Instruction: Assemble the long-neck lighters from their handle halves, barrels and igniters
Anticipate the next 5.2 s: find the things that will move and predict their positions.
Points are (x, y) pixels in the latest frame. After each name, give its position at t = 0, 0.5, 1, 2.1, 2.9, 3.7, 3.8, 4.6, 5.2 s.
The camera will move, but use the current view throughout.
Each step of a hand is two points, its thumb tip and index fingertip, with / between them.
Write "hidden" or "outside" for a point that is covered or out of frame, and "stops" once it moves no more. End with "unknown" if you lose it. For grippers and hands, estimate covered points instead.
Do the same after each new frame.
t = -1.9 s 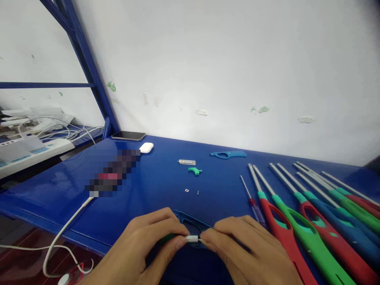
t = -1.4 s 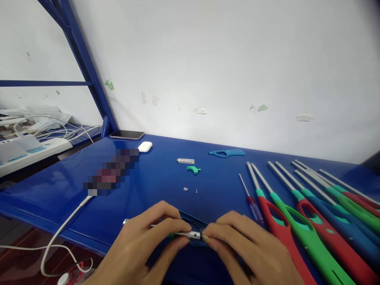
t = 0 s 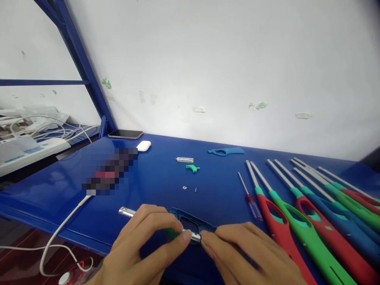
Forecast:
metal barrel with green collar and igniter wires: (161, 225) (148, 208) (148, 203) (145, 208) (153, 208) (153, 209) (154, 209) (152, 210) (155, 206)
green plastic trigger: (193, 168) (193, 168) (193, 168) (193, 168) (193, 167) (194, 222) (194, 223) (197, 227) (199, 226)
left hand: (157, 235)/(189, 242) (167, 210)/(183, 207) (162, 206)/(178, 208) (164, 207)/(175, 213) (186, 169)/(192, 162) (177, 212)/(197, 215) (178, 213)/(199, 216) (183, 215)/(199, 221) (184, 213)/(196, 219)

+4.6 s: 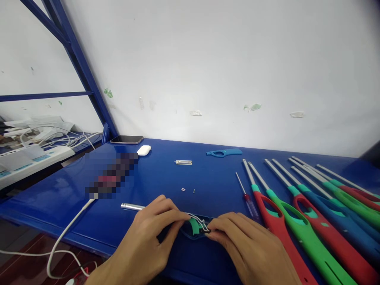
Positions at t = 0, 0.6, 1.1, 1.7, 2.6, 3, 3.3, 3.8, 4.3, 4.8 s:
left hand: (180, 215)/(195, 220) (181, 213)/(193, 219) (179, 212)/(193, 218) (179, 219)/(193, 221) (191, 228)/(197, 226) (191, 229)/(197, 225) (189, 228)/(198, 224) (188, 228)/(197, 225) (190, 234)/(200, 232) (188, 233)/(202, 234)
right hand: (216, 228)/(210, 232) (218, 229)/(210, 234) (218, 229)/(209, 234) (217, 229)/(208, 235) (225, 221)/(209, 220) (229, 219)/(208, 222) (225, 218)/(208, 218) (221, 230)/(212, 239) (223, 227)/(211, 237) (216, 238)/(210, 238)

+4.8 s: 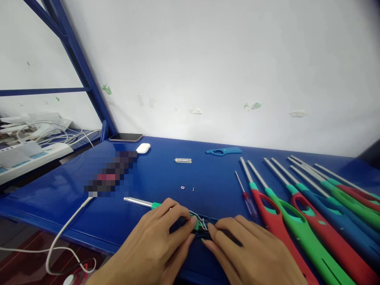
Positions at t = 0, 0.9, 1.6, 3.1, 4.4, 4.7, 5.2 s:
clear gas cartridge: (183, 161) (185, 160) (232, 210) (233, 209) (214, 220) (204, 232) (204, 233)
small metal valve lever: (182, 188) (182, 188) hidden (218, 201) (204, 224) (194, 240) (197, 239)
left hand: (187, 231)/(201, 232) (183, 165)/(183, 158) (185, 184)/(188, 185) (223, 200)/(198, 181) (183, 213)/(197, 213) (184, 213)/(197, 215) (184, 213)/(194, 221)
right hand: (215, 235)/(209, 235) (229, 222)/(219, 223) (236, 214)/(229, 202) (240, 214)/(229, 200) (229, 210)/(215, 225) (210, 211)/(208, 230) (221, 212)/(206, 232)

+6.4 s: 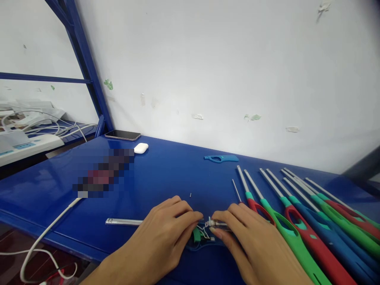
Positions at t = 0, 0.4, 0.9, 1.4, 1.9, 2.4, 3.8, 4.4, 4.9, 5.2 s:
clear gas cartridge: (221, 225) (221, 225) (219, 226) (219, 227) (219, 228) (219, 228) (222, 235) stops
left hand: (194, 221)/(205, 225) (198, 223)/(202, 232) (198, 224)/(199, 235) (199, 222)/(202, 230) (198, 225)/(203, 232) (199, 225)/(203, 232) (202, 239)/(202, 245) (194, 239)/(207, 249) (187, 237)/(200, 246) (202, 251)/(204, 245)
right hand: (219, 225)/(213, 222) (216, 227)/(212, 224) (213, 228)/(209, 222) (215, 226)/(209, 223) (214, 230)/(208, 225) (216, 229)/(210, 225) (244, 235)/(214, 231) (228, 233)/(217, 236) (203, 199)/(201, 200) (208, 175)/(212, 171)

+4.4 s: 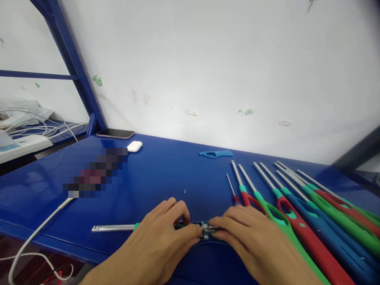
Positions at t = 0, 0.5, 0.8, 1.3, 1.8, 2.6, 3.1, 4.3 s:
blue upper handle half with green switch: (217, 154) (217, 154) (217, 154) (216, 154) (215, 157) (214, 212) (210, 222) (192, 220)
left hand: (187, 234)/(200, 243) (182, 232)/(194, 241) (196, 245)/(197, 239) (193, 242)/(194, 238) (201, 245)/(204, 216) (169, 221)/(182, 226) (167, 223)/(177, 233) (168, 224)/(181, 231)
right hand: (220, 227)/(210, 230) (197, 194)/(195, 196) (202, 171)/(206, 167) (213, 161)/(211, 153) (212, 161)/(211, 153) (224, 224)/(206, 202) (219, 234)/(200, 212) (204, 223)/(196, 233)

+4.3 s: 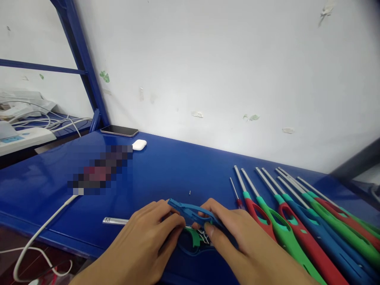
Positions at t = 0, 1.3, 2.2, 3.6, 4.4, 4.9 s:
metal barrel with green collar and igniter wires: (135, 224) (135, 225) (132, 227) (136, 225) (142, 209) (134, 226)
blue lower handle half: (208, 245) (208, 245) (208, 250) (209, 248) (220, 227) (218, 240)
blue upper handle half with green switch: (208, 222) (226, 214) (208, 241) (208, 242) (222, 234) (220, 250)
green plastic trigger: (195, 237) (195, 237) (195, 237) (194, 241) (208, 234) (205, 251)
left hand: (176, 225)/(188, 232) (187, 247)/(185, 235) (173, 237)/(183, 219) (160, 230)/(184, 229) (152, 215)/(163, 201) (154, 231)/(173, 229)
right hand: (213, 225)/(204, 235) (236, 235)/(225, 207) (209, 256)/(200, 230) (214, 241)/(201, 228) (231, 236)/(218, 223) unknown

